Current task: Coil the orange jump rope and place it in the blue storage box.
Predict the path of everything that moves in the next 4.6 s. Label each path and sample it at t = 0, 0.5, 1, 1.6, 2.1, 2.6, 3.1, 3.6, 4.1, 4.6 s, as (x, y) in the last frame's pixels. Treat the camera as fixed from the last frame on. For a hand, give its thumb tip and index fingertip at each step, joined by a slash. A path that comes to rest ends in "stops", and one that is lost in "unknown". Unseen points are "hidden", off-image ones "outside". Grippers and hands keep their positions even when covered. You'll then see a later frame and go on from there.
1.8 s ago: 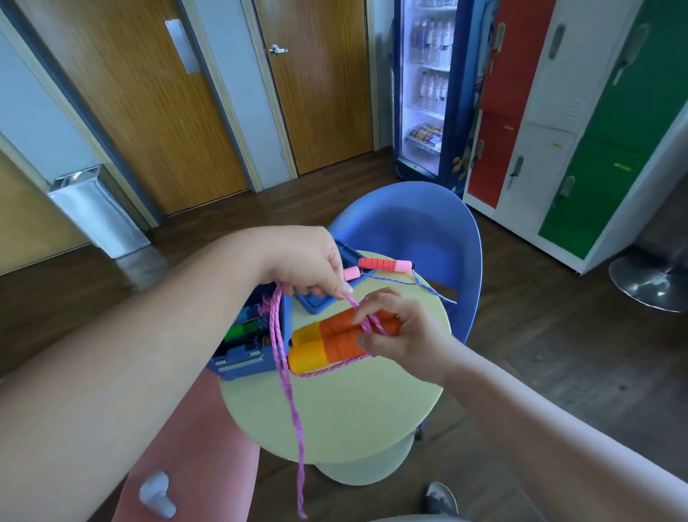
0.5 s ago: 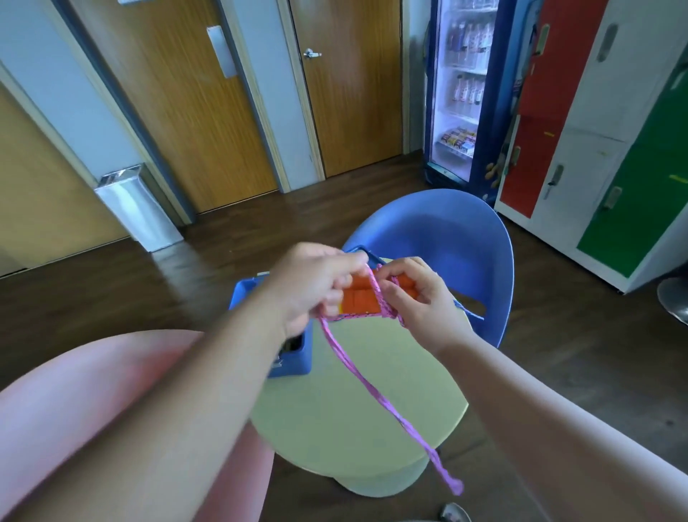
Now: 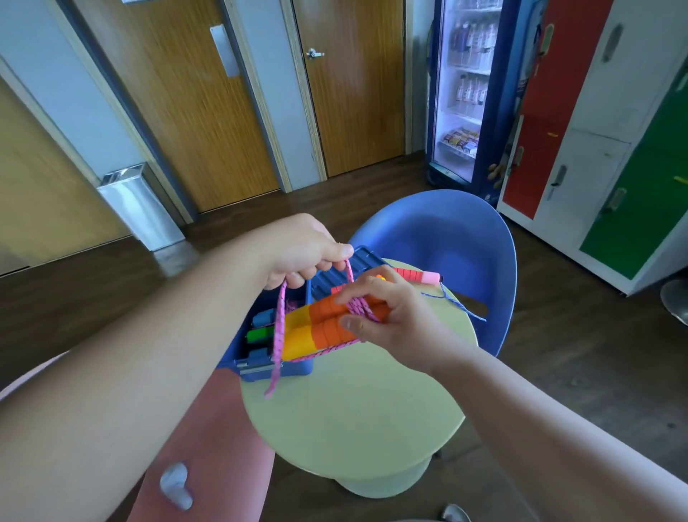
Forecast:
orange-handled jump rope with pink cord: (331, 323) (358, 333) (372, 256) (338, 294) (340, 321) (368, 305) (379, 264) (360, 296) (347, 305) (358, 287)
left hand: (349, 249)/(339, 271) (334, 235)/(332, 241) (409, 318)/(422, 340) (338, 231)/(337, 254) (353, 256)/(331, 264) (352, 276)/(354, 290) (409, 306)/(415, 336) (361, 240)/(363, 272) (336, 243)/(329, 270) (288, 272)/(292, 276)
right hand: (343, 322)/(337, 298) (377, 318)/(379, 307) (394, 247)/(396, 241) (358, 284)/(354, 267) (352, 319)/(351, 301) (393, 290)/(389, 276) (387, 265)/(388, 251) (348, 305)/(364, 278) (356, 304)/(355, 290) (374, 277)/(374, 269)

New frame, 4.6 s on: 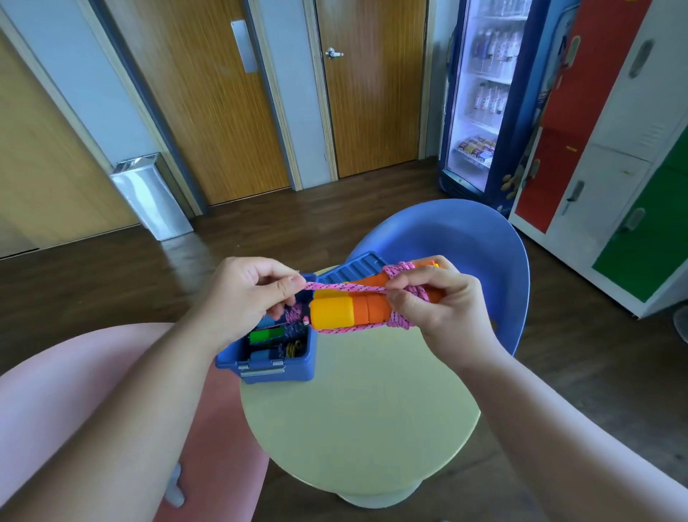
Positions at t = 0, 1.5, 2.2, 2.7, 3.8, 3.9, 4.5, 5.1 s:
orange-handled jump rope with pink cord: (371, 301) (344, 281) (344, 272) (339, 247) (294, 281) (294, 282) (309, 283) (328, 286)
left hand: (299, 280)/(303, 285) (314, 260)/(313, 266) (310, 260)/(309, 255) (302, 249)/(303, 244) (268, 268)/(264, 266) (269, 269)/(264, 267) (289, 273)/(282, 270) (312, 275)/(308, 272)
right hand: (388, 293)/(390, 286) (358, 271)/(376, 254) (367, 241)/(371, 241) (331, 312)/(342, 301) (356, 269)/(356, 269) (354, 274)/(353, 275) (357, 270)/(353, 274) (366, 276)/(356, 275)

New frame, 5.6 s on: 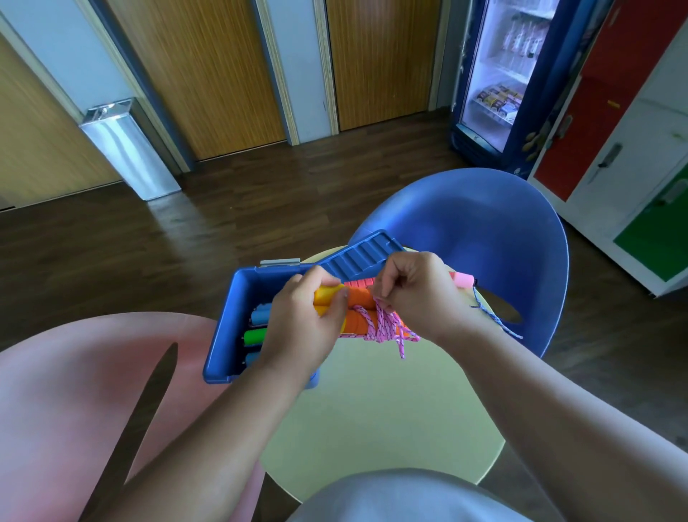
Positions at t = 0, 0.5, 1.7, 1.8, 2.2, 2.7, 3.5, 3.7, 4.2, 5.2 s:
orange-handled jump rope with pink cord: (361, 310) (362, 309) (357, 318) (357, 324) (365, 333) (369, 329) (363, 346) (366, 346) (363, 356) (348, 349)
left hand: (344, 290)/(338, 291) (342, 283)/(338, 286) (323, 292)/(322, 295) (319, 294)/(316, 295) (331, 302)/(332, 306) (314, 290)/(324, 308) (321, 306)/(325, 331) (323, 308)/(319, 315) (320, 330)/(313, 335) (294, 327)/(302, 334)
right hand: (391, 289)/(389, 295) (380, 277)/(391, 280) (362, 319)/(383, 283) (362, 326)/(381, 286) (367, 319)/(394, 301) (421, 284)/(411, 308) (407, 312)/(393, 320) (408, 313)/(397, 320) (406, 333)/(388, 331) (383, 321)/(378, 323)

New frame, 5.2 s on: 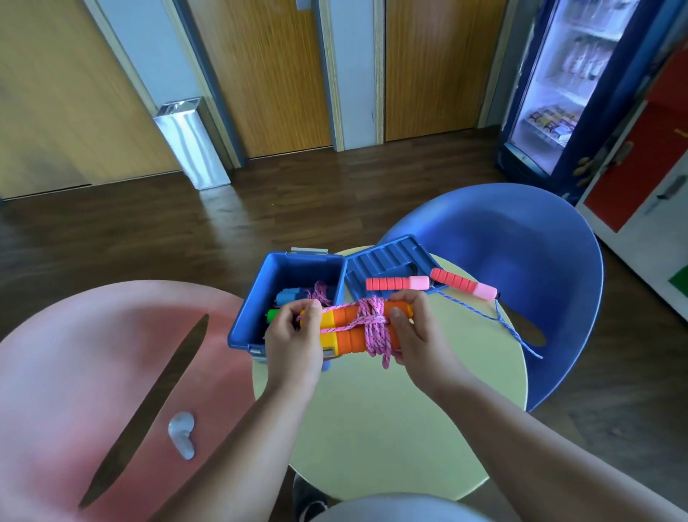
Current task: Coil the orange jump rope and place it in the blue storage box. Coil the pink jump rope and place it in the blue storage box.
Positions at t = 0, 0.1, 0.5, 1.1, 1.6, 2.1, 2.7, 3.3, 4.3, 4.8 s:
orange-handled jump rope with pink cord: (358, 328) (344, 331) (305, 300) (304, 288) (306, 291) (307, 293) (299, 283) stops
pink-handled jump rope with blue cord: (431, 283) (431, 283) (431, 283) (431, 283) (431, 283) (431, 283) (431, 283) (430, 283) (425, 302) (418, 304)
left hand: (312, 301)/(318, 307) (305, 301)/(308, 306) (268, 262)/(278, 269) (245, 302)/(251, 291) (245, 303)/(251, 291) (244, 301)/(250, 289) (245, 283)/(249, 271) (396, 281)/(397, 279) (417, 286)/(420, 280) (426, 296)/(419, 288)
right hand: (394, 307)/(389, 309) (374, 310)/(373, 315) (303, 322)/(294, 280) (298, 294)/(293, 267) (302, 285)/(295, 273) (305, 293)/(298, 281) (288, 290)/(292, 278) (443, 284)/(444, 280) (480, 293)/(466, 276) (452, 306)/(455, 281)

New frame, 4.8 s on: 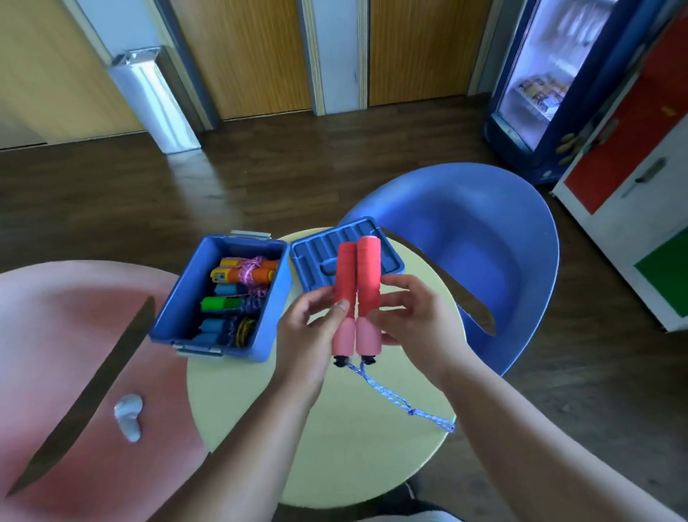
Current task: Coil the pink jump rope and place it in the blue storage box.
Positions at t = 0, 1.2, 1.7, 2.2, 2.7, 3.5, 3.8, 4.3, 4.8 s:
pink-handled jump rope with blue cord: (357, 298) (276, 321) (328, 305) (326, 269) (281, 314) (287, 334) (300, 317) (336, 333) (304, 377)
left hand: (347, 299)/(340, 289) (173, 376)/(171, 305) (270, 339)/(245, 287) (227, 354)/(236, 347) (276, 379)/(271, 374) (287, 392)/(285, 384) (312, 378)/(331, 379) (331, 385)/(323, 408) (349, 315)/(324, 320)
right hand: (371, 312)/(377, 284) (298, 334)/(297, 302) (366, 314)/(362, 282) (373, 290)/(370, 262) (319, 335)/(318, 305) (325, 367)/(325, 336) (339, 346)/(338, 316) (368, 350)/(357, 325) (344, 365)/(334, 348)

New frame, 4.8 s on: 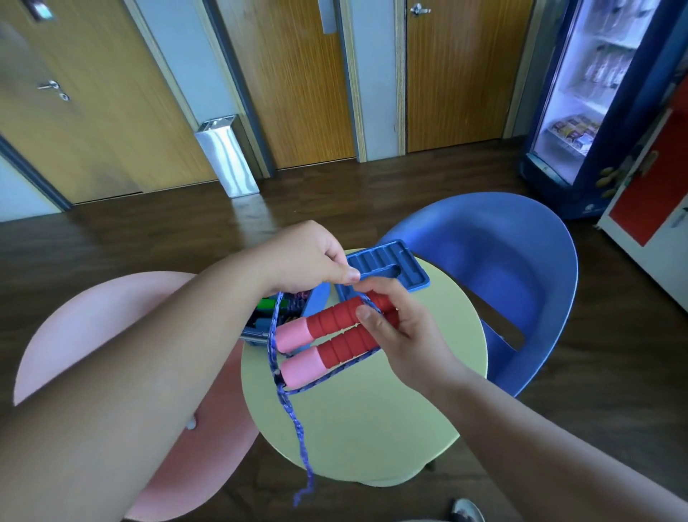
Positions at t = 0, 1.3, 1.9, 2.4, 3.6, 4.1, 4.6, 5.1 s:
pink-handled jump rope with blue cord: (334, 338) (352, 281) (343, 321) (340, 323) (339, 331) (343, 241) (335, 282) (328, 306)
left hand: (364, 275)/(347, 280) (368, 285)/(373, 304) (341, 266)/(329, 279) (357, 253)/(351, 267) (360, 254)/(330, 267) (351, 300)/(359, 315) (343, 214)/(344, 238) (344, 227)/(324, 253)
right hand: (360, 308)/(352, 293) (378, 290)/(368, 282) (365, 305)/(354, 291) (375, 297)/(370, 291) (361, 310)/(353, 295) (380, 252)/(379, 227) (350, 277)/(355, 258) (360, 288)/(348, 274)

